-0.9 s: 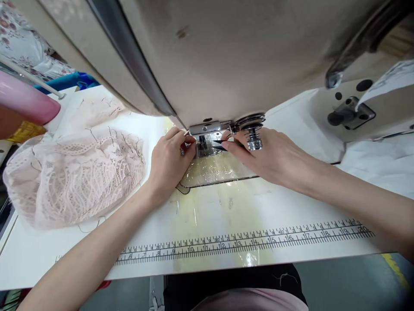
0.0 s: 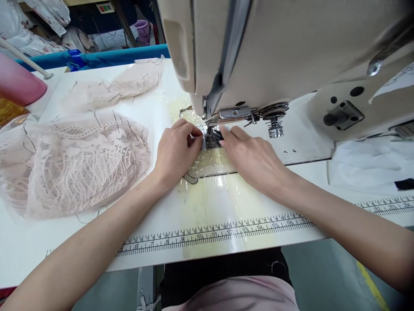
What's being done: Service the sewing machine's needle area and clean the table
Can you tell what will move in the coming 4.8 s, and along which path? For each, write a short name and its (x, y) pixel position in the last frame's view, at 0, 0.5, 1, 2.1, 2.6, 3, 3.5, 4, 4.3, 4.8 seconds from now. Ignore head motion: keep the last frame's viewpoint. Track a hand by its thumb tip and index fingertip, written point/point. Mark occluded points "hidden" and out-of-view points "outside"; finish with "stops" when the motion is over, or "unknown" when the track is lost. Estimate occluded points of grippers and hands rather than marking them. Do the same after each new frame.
right hand: (226, 141)/(222, 128) (225, 143)/(223, 137) (224, 145)/(222, 140) (226, 145)/(222, 135) (226, 142)/(223, 137) (227, 140)/(226, 140) (225, 140)/(222, 134) (225, 141)/(221, 134) (228, 143)/(221, 129) (227, 141)/(224, 134)

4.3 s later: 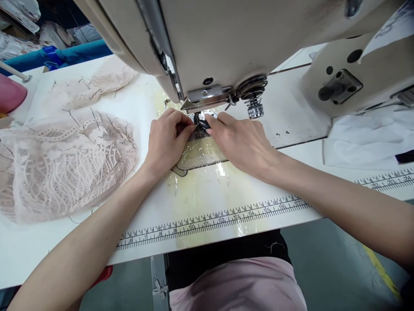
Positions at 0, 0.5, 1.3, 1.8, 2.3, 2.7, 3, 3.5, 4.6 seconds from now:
green thread snips: (205, 125) (208, 126) (224, 126) (219, 125) (211, 125) (207, 127) stops
right hand: (215, 130)/(209, 117) (213, 128)/(212, 121) (219, 127)/(217, 114) (221, 126)/(220, 122) (216, 125)/(215, 119) (217, 130)/(214, 129) stops

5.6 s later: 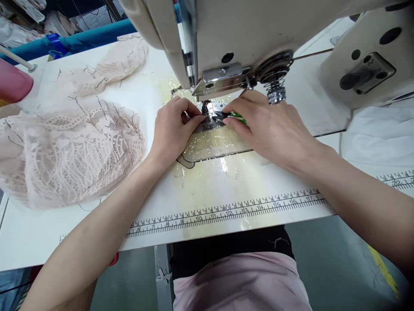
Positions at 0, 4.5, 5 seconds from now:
green thread snips: (234, 117) (265, 125) (265, 125)
small white plastic drawer: hidden (94, 264) (62, 276)
left hand: (197, 119)/(198, 119) (66, 259)/(75, 251) (44, 292)/(57, 294)

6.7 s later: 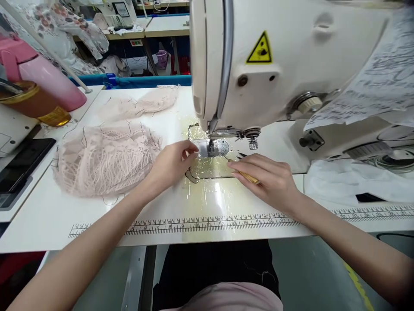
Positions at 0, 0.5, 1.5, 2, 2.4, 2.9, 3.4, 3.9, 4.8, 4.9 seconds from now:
wooden-handled awl: (246, 175) (233, 158) (223, 174) (227, 172) (228, 158) (218, 157) stops
left hand: (193, 155)/(196, 154) (195, 145)/(199, 142) (194, 145)/(200, 143) (194, 146)/(200, 145) (196, 146)/(201, 145) (196, 146)/(202, 144) (194, 146)/(201, 144) (194, 146)/(201, 145) (198, 147)/(203, 146) (202, 148)/(205, 147)
right hand: (237, 172)/(230, 167) (222, 159)/(221, 154) (216, 169)/(215, 164) (220, 167)/(216, 165) (221, 158)/(217, 155) (231, 167)/(221, 158) (234, 169)/(221, 157) (228, 169)/(220, 161) (226, 163)/(220, 157) (227, 166)/(220, 156)

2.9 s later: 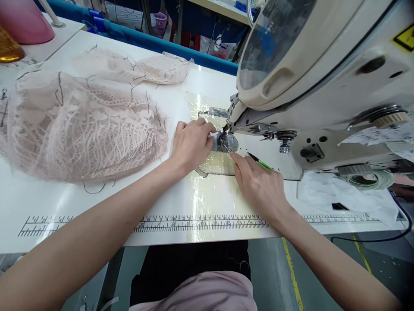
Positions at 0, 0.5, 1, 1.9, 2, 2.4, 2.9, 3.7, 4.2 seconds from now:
wooden-handled awl: (230, 153) (229, 151) (232, 154) (230, 150) (230, 152) (234, 153) (238, 152) (247, 156) (253, 168)
left hand: (209, 135)/(214, 135) (206, 135)/(214, 135) (207, 135)/(213, 136) (211, 137)/(215, 138) (215, 139)/(217, 139) (216, 140)/(219, 142) (218, 141)/(220, 141) (223, 141)/(220, 141) (219, 138)/(218, 140)
right hand: (244, 166)/(233, 155) (245, 168)/(233, 153) (241, 168)/(233, 157) (242, 161)/(232, 153) (241, 164)/(232, 152) (242, 163)/(233, 152) (248, 160)/(236, 149) (261, 163)/(244, 156) (269, 174)/(249, 167)

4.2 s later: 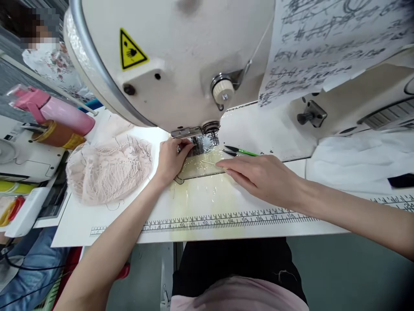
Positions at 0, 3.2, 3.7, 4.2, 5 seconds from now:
wooden-handled awl: (217, 164) (216, 166) (212, 169) (219, 167) (222, 182)
metal bobbin case: hidden hidden hidden (156, 275) outside
right hand: (231, 167)/(217, 164) (224, 171)/(210, 164) (222, 172)/(203, 162) (224, 180)/(211, 161) outside/(138, 302)

